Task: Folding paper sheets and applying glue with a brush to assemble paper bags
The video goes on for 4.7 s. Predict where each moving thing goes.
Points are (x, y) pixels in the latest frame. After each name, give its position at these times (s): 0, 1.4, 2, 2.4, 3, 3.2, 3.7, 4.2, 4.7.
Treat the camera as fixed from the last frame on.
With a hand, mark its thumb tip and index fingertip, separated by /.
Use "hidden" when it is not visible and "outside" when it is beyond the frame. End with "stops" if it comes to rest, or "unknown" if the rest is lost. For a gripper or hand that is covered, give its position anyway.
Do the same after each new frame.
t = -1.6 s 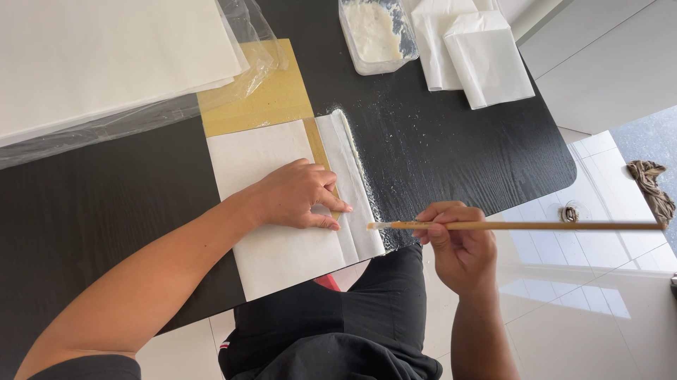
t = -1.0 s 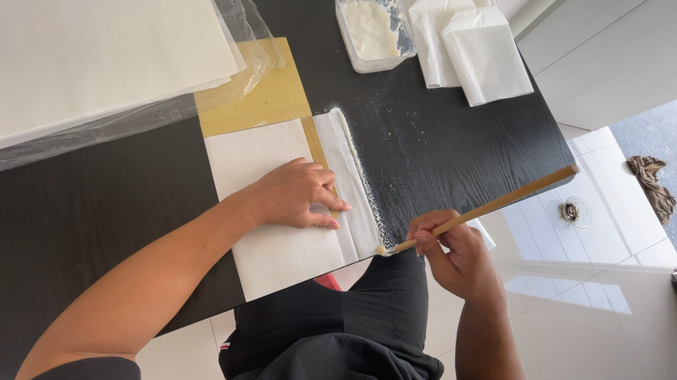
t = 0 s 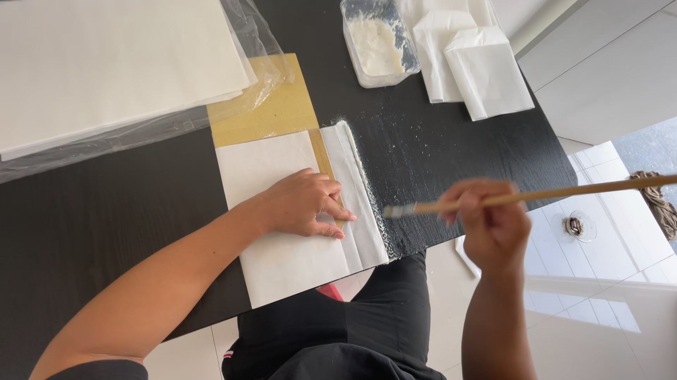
long wooden-handled glue brush: (532, 195) (523, 233) (516, 273) (509, 270) (490, 253) (494, 249) (502, 251) (483, 213) (469, 229)
right hand: (468, 197)/(461, 206) (462, 229)/(452, 228) (455, 261)/(445, 260) (451, 264)/(444, 273) (430, 239)/(415, 243) (429, 241)/(416, 246) (435, 225)/(420, 232) (433, 232)/(418, 245) (412, 208)/(401, 216)

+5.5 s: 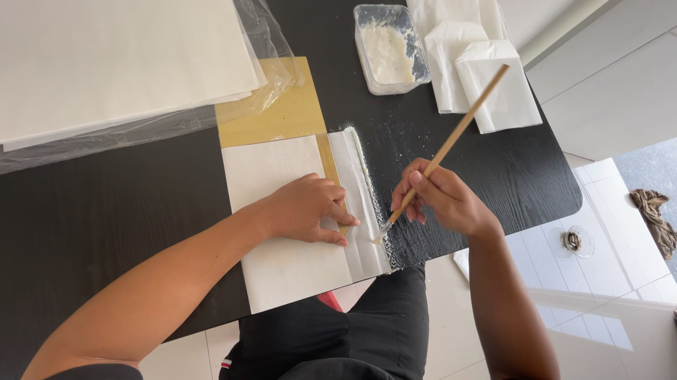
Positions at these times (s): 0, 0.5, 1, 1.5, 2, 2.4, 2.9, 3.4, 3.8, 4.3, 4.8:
long wooden-handled glue brush: (441, 154) (425, 100) (426, 98) (432, 143) (461, 182) (457, 209) (555, 132) (450, 64) (441, 69) (416, 90) (416, 90)
left hand: (346, 243)/(353, 222) (346, 245)/(354, 224) (346, 244)/(354, 223) (345, 244)/(353, 221) (340, 240)/(323, 219) (342, 240)/(322, 221) (344, 235)/(322, 222) (338, 205)/(331, 217) (335, 200)/(338, 212) (338, 182)/(332, 189) (338, 187)/(305, 132)
right hand: (414, 173)/(402, 189) (386, 128)/(380, 142) (381, 107)/(375, 117) (385, 146)/(379, 156) (408, 196)/(401, 206) (415, 232)/(407, 243) (481, 135)/(471, 144) (436, 55)/(427, 59) (437, 51)/(418, 59) (396, 127)/(434, 77) (373, 157)/(357, 162)

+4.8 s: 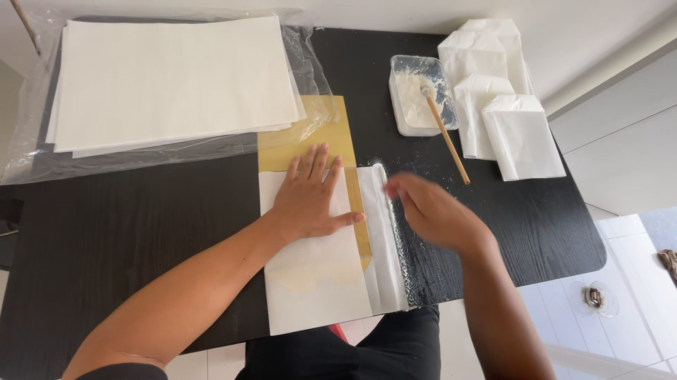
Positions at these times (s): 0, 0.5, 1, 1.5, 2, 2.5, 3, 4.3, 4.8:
left hand: (366, 218)/(338, 163) (363, 216)/(338, 161) (361, 215)/(338, 160) (362, 215)/(338, 161) (362, 215)/(339, 162) (366, 214)/(338, 160) (320, 239)/(297, 190) (352, 271)/(358, 200) (348, 269)/(351, 212)
right hand: (403, 192)/(386, 195) (370, 153)/(360, 156) (355, 151)/(368, 168) (353, 154)/(368, 171) (347, 151)/(368, 169) (377, 156)/(379, 159) (397, 209)/(382, 191) (368, 256)/(368, 207) (361, 283)/(368, 208)

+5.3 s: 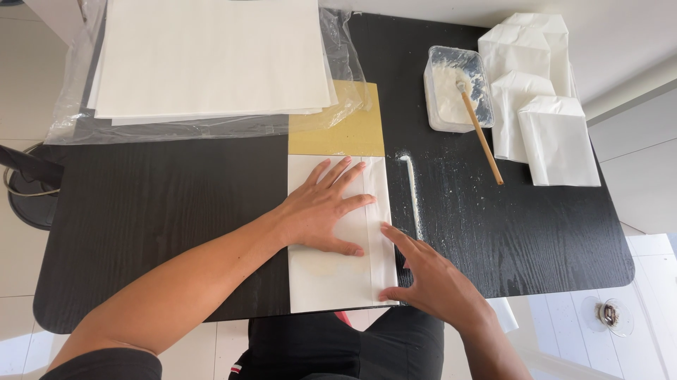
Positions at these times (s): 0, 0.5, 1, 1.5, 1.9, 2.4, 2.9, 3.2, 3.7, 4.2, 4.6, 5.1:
folded white paper sheet: (340, 232) (341, 230) (340, 229) (340, 228) (338, 227) (341, 231) (340, 232) (339, 233) (342, 230) (338, 219) (337, 215) (340, 209)
left hand: (365, 257)/(374, 201) (364, 256)/(374, 199) (360, 281)/(360, 278) (359, 301)/(363, 287) (355, 294)/(385, 280) (329, 310)/(328, 259) (322, 295)/(325, 256) (319, 291)/(328, 255) (318, 265)/(328, 240) (320, 225)/(313, 209) (361, 217)/(349, 215) (328, 228)/(316, 225)
right hand: (377, 300)/(382, 226) (391, 318)/(387, 271) (409, 268)/(399, 243) (383, 215)/(380, 192) (378, 197)/(380, 168) (368, 326)/(373, 244) (380, 286)/(369, 249) (382, 281)/(366, 250) (369, 253)/(363, 231) (368, 239)/(365, 213) (363, 249)/(363, 211) (369, 234)/(368, 205)

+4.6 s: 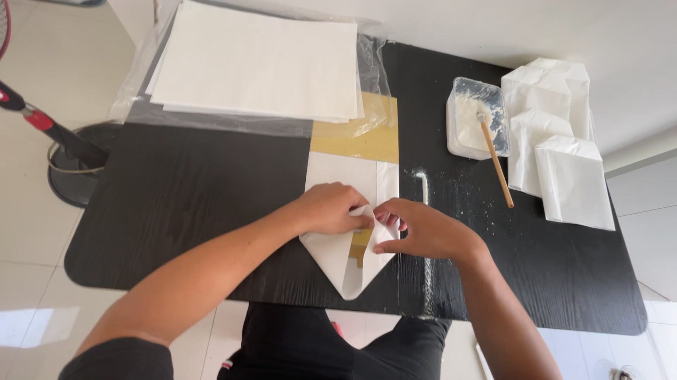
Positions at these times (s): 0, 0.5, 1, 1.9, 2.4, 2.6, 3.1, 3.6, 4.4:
folded white paper sheet: (350, 218) (354, 214) (356, 208) (357, 206) (356, 204) (357, 204) (361, 193) (362, 184) (358, 173)
yellow cardboard template: (353, 154) (353, 154) (353, 154) (353, 154) (353, 154) (353, 154) (365, 134) (365, 128) (370, 111)
left hand: (372, 223)/(361, 221) (341, 228)/(329, 225) (343, 217)/(338, 212) (346, 228)/(351, 198) (348, 227)/(351, 197) (344, 231)/(356, 197) (356, 245)/(350, 186) (363, 242)/(350, 172) (357, 249)/(350, 178)
right hand: (371, 252)/(375, 218) (378, 240)/(380, 214) (371, 226)/(367, 203) (381, 211)/(378, 189) (382, 214)/(378, 190) (375, 220)/(371, 202) (363, 213)/(366, 187) (376, 205)/(371, 177) (368, 243)/(363, 196)

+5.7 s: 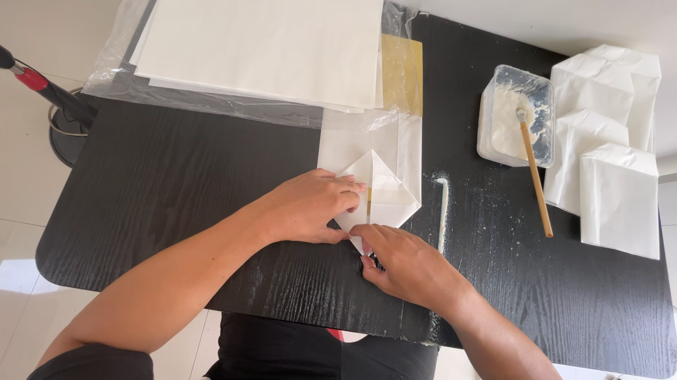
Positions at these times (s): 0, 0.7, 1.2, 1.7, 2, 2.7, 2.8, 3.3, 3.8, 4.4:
folded white paper sheet: (370, 177) (371, 176) (369, 172) (368, 170) (367, 171) (366, 165) (367, 165) (366, 165) (366, 164) (368, 171)
left hand: (346, 240)/(345, 216) (348, 263)/(356, 215) (358, 231)/(360, 221) (356, 226)/(355, 221) (348, 219)/(341, 223) (355, 202)/(352, 196) (355, 202)/(352, 195) (357, 215)/(348, 187) (362, 194)/(354, 154) (362, 202)/(352, 174)
right hand: (365, 257)/(357, 242) (369, 259)/(365, 226) (393, 251)/(393, 213) (387, 229)/(383, 226) (385, 230)/(379, 223) (376, 210)/(386, 201) (377, 210)/(386, 201) (380, 203)/(393, 186) (375, 204)/(397, 174) (376, 209)/(405, 169)

